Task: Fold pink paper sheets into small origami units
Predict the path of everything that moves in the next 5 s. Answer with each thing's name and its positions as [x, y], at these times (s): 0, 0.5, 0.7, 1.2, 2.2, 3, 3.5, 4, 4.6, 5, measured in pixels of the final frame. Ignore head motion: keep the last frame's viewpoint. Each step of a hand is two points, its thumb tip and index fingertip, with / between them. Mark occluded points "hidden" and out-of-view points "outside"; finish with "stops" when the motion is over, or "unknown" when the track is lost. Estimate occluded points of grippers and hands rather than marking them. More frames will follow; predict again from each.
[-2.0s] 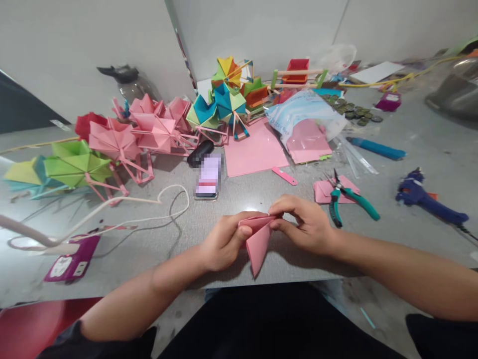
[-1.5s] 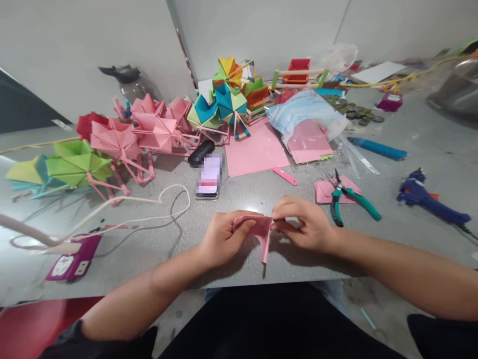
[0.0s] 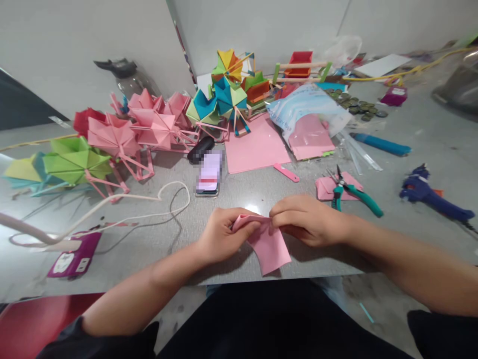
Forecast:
folded pink paper strip: [267, 242] [259, 233] [261, 231] [256, 240] [258, 246] [261, 248] [271, 240] [266, 233] [267, 238] [269, 238]
left hand: [258, 222]/[266, 223] [258, 223]/[267, 222] [256, 222]/[265, 220] [261, 226]/[268, 224] [264, 232]/[269, 229] [266, 235]/[268, 232] [258, 229]/[261, 216] [255, 223]/[258, 214] [260, 229]/[256, 224] [257, 218]/[255, 221]
right hand: [276, 228]/[270, 233] [271, 227]/[269, 223] [269, 227]/[265, 225] [267, 228]/[265, 229] [270, 228]/[274, 233] [270, 230]/[275, 236] [277, 216]/[280, 222] [264, 225]/[275, 230] [273, 234]/[282, 233] [276, 236]/[284, 234]

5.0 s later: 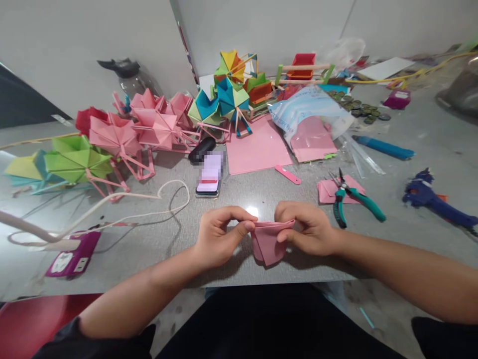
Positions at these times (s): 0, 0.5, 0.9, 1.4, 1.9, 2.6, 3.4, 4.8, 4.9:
folded pink paper strip: [270, 241] [269, 240] [263, 244] [260, 249] [257, 251] [261, 247] [262, 244] [265, 234] [264, 230]
left hand: [258, 221]/[256, 224] [258, 226]/[259, 224] [261, 227]/[260, 232] [262, 231]/[256, 239] [266, 234]/[257, 241] [256, 254]/[265, 233] [257, 232]/[258, 238] [265, 238]/[264, 243] [263, 235]/[262, 240]
right hand: [277, 239]/[285, 237] [274, 238]/[282, 239] [274, 237]/[265, 239] [272, 239]/[263, 240] [268, 240]/[266, 241] [272, 226]/[273, 235] [278, 225]/[277, 232] [275, 244]/[269, 246] [274, 238]/[267, 239]

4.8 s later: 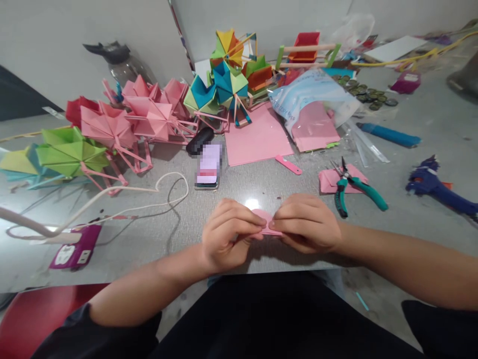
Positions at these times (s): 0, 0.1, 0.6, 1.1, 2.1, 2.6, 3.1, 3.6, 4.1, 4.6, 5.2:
folded pink paper strip: [264, 224] [264, 221] [256, 221] [258, 211] [273, 217] [282, 188] [262, 203] [249, 197] [240, 198] [256, 204] [270, 206]
left hand: [265, 228]/[264, 234] [263, 226]/[262, 231] [262, 234]/[257, 240] [266, 227]/[260, 227] [259, 216]/[265, 218] [267, 216]/[263, 193] [244, 195]/[243, 202] [258, 207]/[230, 172] [262, 216]/[220, 165] [255, 227]/[235, 167] [259, 200]/[265, 204]
right hand: [275, 234]/[269, 237] [274, 229]/[267, 229] [273, 225]/[266, 226] [274, 223]/[266, 225] [291, 227]/[281, 238] [306, 170]/[303, 174] [274, 199]/[272, 195] [257, 215]/[256, 203] [256, 222]/[254, 204] [265, 202]/[270, 209] [268, 203]/[269, 208]

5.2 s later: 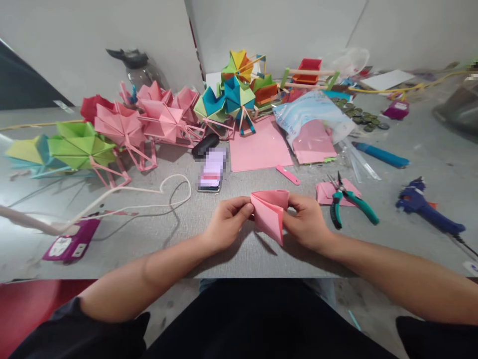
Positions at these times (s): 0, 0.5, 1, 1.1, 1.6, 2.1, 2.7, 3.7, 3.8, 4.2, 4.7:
folded pink paper strip: [270, 211] [271, 216] [264, 209] [264, 208] [262, 213] [256, 213] [258, 192] [250, 220] [249, 219] [259, 216] [260, 225]
left hand: [260, 205]/[265, 210] [258, 210]/[262, 216] [250, 202]/[258, 205] [249, 202]/[257, 205] [252, 206]/[256, 214] [253, 206]/[255, 212] [248, 200]/[246, 191] [265, 224]/[264, 214] [264, 224]/[262, 210] [248, 211]/[253, 205] [253, 246]/[258, 216]
right hand: [268, 208]/[268, 214] [267, 215]/[269, 220] [273, 207]/[264, 214] [271, 208]/[264, 217] [269, 210]/[268, 227] [269, 211]/[271, 224] [269, 196]/[270, 197] [268, 222]/[257, 219] [268, 222]/[257, 215] [271, 215]/[261, 204] [273, 211]/[266, 211]

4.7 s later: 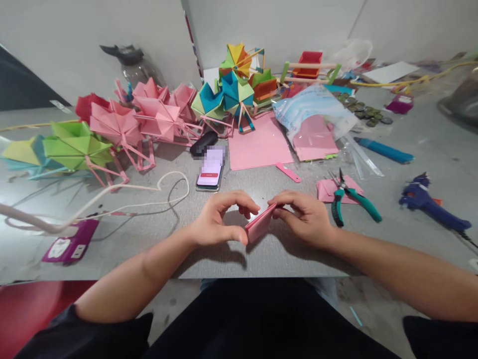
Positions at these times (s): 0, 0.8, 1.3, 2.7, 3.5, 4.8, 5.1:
folded pink paper strip: [260, 224] [256, 228] [254, 234] [256, 243] [263, 229] [267, 224] [267, 230]
left hand: [252, 248]/[257, 216] [258, 216]/[257, 218] [261, 223]/[256, 229] [269, 238]/[260, 240] [252, 218]/[257, 218] [264, 225]/[262, 228] [268, 233]/[267, 237]
right hand: [272, 210]/[265, 210] [269, 217]/[267, 220] [267, 225]/[262, 229] [269, 235]/[269, 239] [278, 219]/[273, 228] [273, 223]/[270, 223] [269, 231]/[269, 236]

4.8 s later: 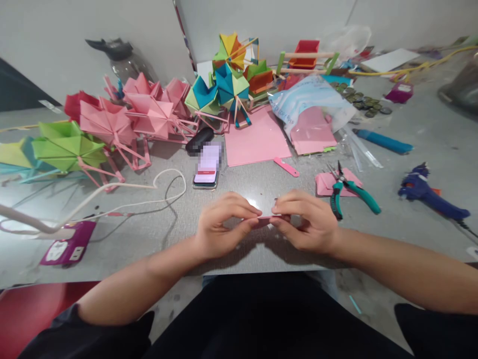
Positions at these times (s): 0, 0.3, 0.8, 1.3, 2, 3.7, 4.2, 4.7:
folded pink paper strip: [264, 220] [265, 226] [268, 224] [265, 231] [290, 215] [254, 202] [251, 196] [250, 194]
left hand: [261, 221]/[260, 224] [266, 229]/[265, 233] [266, 230]/[268, 231] [262, 230]/[267, 233] [244, 198]/[245, 202] [237, 205]/[240, 174] [242, 208]/[246, 211] [245, 217]/[254, 205]
right hand: [271, 219]/[268, 219] [267, 227]/[267, 232] [272, 223]/[268, 229] [270, 232]/[265, 235] [303, 217]/[305, 221] [272, 192]/[269, 190] [265, 196]/[271, 173] [262, 192]/[272, 186]

